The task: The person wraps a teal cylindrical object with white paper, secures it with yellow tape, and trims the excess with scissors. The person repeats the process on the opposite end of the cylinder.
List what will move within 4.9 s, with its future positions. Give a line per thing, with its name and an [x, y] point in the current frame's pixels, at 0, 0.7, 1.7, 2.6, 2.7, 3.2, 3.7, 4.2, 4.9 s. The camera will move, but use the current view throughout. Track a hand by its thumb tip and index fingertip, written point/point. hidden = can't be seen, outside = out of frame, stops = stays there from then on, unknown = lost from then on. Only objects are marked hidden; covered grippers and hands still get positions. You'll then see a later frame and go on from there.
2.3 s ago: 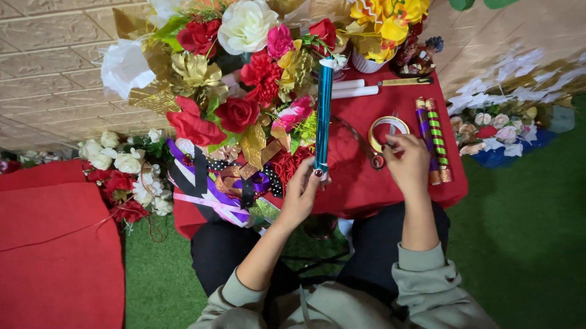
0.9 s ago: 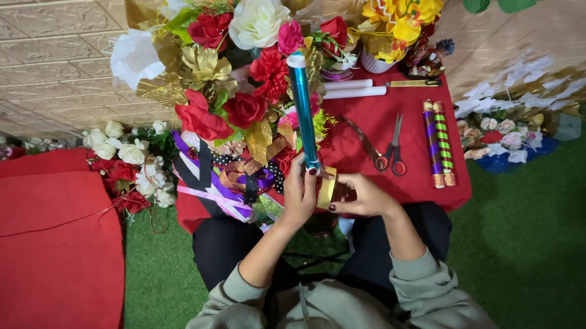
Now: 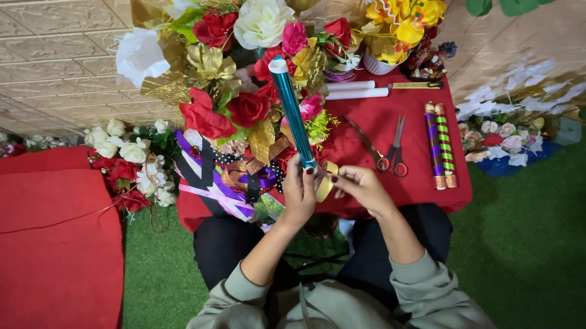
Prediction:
teal foil-wrapped tube: [293, 114] [301, 114] [294, 116] [308, 114] [307, 114] [313, 115] [303, 110] [309, 111] [316, 114]
yellow tape roll: [326, 182] [331, 182] [359, 153] [331, 180] [331, 180] [330, 180] [327, 177] [329, 179] [332, 179]
left hand: [308, 171]/[309, 155] [309, 172]/[311, 156] [307, 170]/[309, 155] [318, 170]/[317, 155] [318, 171]/[318, 155] [319, 172]/[316, 155] [314, 167]/[314, 151] [317, 168]/[316, 152] [320, 170]/[319, 153]
right hand: [331, 180]/[331, 182] [344, 174]/[343, 176] [348, 175]/[356, 175] [330, 187]/[333, 180] [330, 188]/[330, 182] [336, 184]/[331, 183] [328, 189]/[327, 185] [330, 186]/[329, 186] [333, 186]/[330, 188]

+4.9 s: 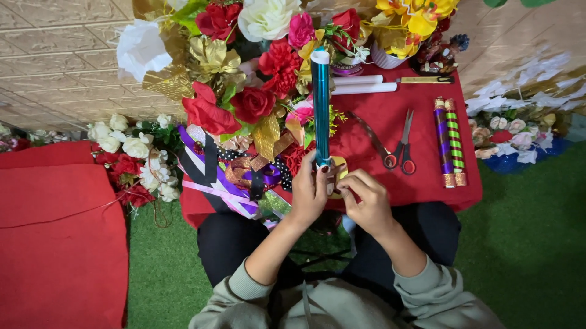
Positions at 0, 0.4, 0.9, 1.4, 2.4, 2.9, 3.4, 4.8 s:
yellow tape roll: [337, 177] [335, 177] [336, 178] [337, 178] [336, 177] [336, 178] [337, 178] [344, 192]
right hand: [338, 185]/[335, 186] [337, 183]/[335, 183] [337, 184]/[338, 183] [340, 184]/[338, 186] [337, 183]/[336, 182] [342, 181]/[338, 182] [348, 178]/[340, 181] [357, 170]/[349, 179]

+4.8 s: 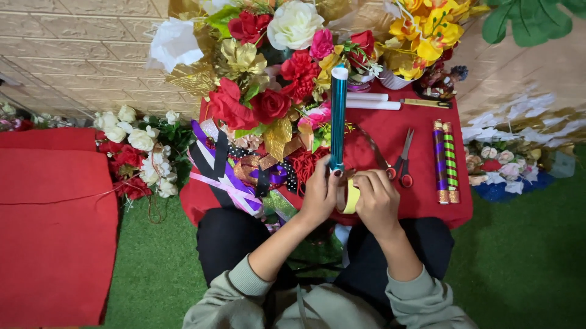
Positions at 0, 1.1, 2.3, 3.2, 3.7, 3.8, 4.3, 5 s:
teal foil-wrapped tube: [338, 121] [350, 118] [307, 112] [306, 114] [314, 121] [315, 122] [319, 128] [324, 131]
yellow tape roll: [348, 196] [347, 197] [343, 179] [341, 195] stops
scissors with red and black handles: [403, 160] [403, 160] [403, 160] [403, 160] [403, 160] [403, 161] [402, 173] [392, 207]
left hand: [338, 172]/[337, 157] [339, 175]/[341, 159] [322, 165]/[326, 151] [322, 168]/[324, 155] [327, 172]/[331, 157] [330, 173]/[333, 160] stops
right hand: [362, 176]/[354, 184] [357, 175]/[357, 184] [347, 189]/[355, 168] [348, 196]/[357, 178] [392, 176]/[410, 175] [390, 177]/[407, 175] [410, 199]/[411, 173] [412, 231]/[399, 205]

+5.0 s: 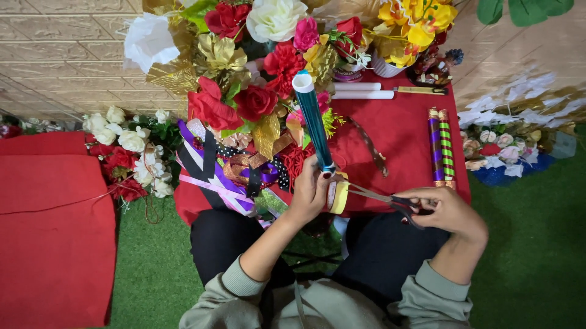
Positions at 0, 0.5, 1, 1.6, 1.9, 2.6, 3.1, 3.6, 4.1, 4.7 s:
teal foil-wrapped tube: [315, 124] [319, 124] [319, 123] [320, 124] [325, 122] stops
yellow tape roll: [338, 194] [338, 195] [337, 195] [338, 196] [340, 196] [339, 196] [340, 197] [342, 196] [343, 198] [410, 151]
scissors with red and black handles: [389, 199] [381, 198] [379, 197] [380, 197] [383, 199] [384, 199] [395, 201] [389, 164] [382, 157] [382, 157]
left hand: [324, 172]/[326, 156] [330, 173]/[333, 156] [328, 172]/[331, 156] [328, 173]/[331, 157] [333, 175]/[334, 160] [336, 176]/[337, 160] [331, 177]/[332, 160] stops
right hand: [411, 222]/[396, 197] [402, 219]/[387, 194] [401, 217]/[386, 194] [402, 217]/[386, 193] [401, 217]/[387, 193] [401, 215]/[385, 194] [415, 216]/[400, 194] [395, 188]/[400, 183] [352, 197]/[367, 180] [404, 167]/[424, 144]

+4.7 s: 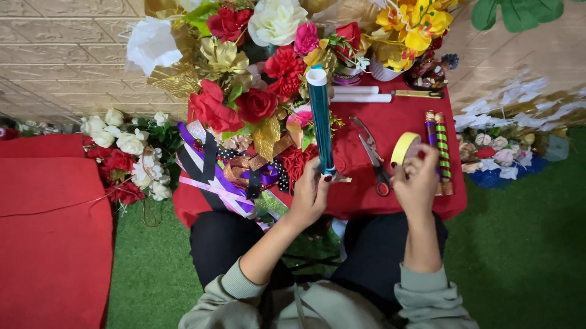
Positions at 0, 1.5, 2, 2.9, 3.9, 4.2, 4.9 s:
teal foil-wrapped tube: [322, 123] [341, 122] [361, 129] [364, 130] [354, 129] [358, 129] [349, 124]
small strip of yellow tape: [344, 179] [362, 164] [373, 163] [377, 177] [377, 178] [376, 171] [346, 178]
left hand: [328, 175]/[330, 161] [335, 176]/[336, 161] [341, 179]/[342, 163] [332, 172]/[339, 159] [338, 178]/[346, 164] [338, 177]/[347, 166] [334, 175]/[342, 162]
right hand: [399, 169]/[419, 147] [365, 176]/[367, 164] [349, 178]/[381, 163] [346, 178]/[380, 172] [344, 181]/[379, 175] [346, 178]/[380, 168] [348, 176]/[350, 177]

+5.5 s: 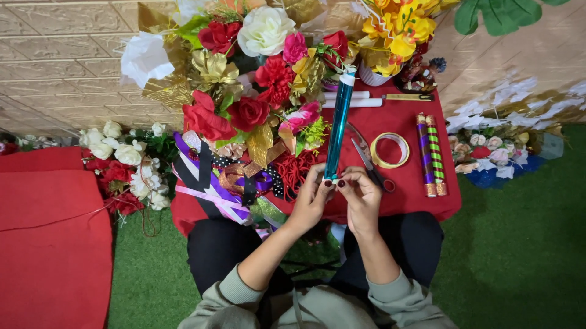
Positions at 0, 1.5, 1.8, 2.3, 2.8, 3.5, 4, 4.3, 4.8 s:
teal foil-wrapped tube: [339, 128] [340, 134] [339, 133] [342, 127] [358, 136] [351, 133] [358, 138] [357, 134] [367, 141]
right hand: [338, 179]/[340, 183] [335, 180]/[341, 183] [343, 180]/[346, 182] [340, 176]/[343, 173] [337, 182]/[349, 172] [339, 182]/[348, 174] [340, 183]/[350, 177] [348, 179]/[348, 177] [342, 181]/[345, 174]

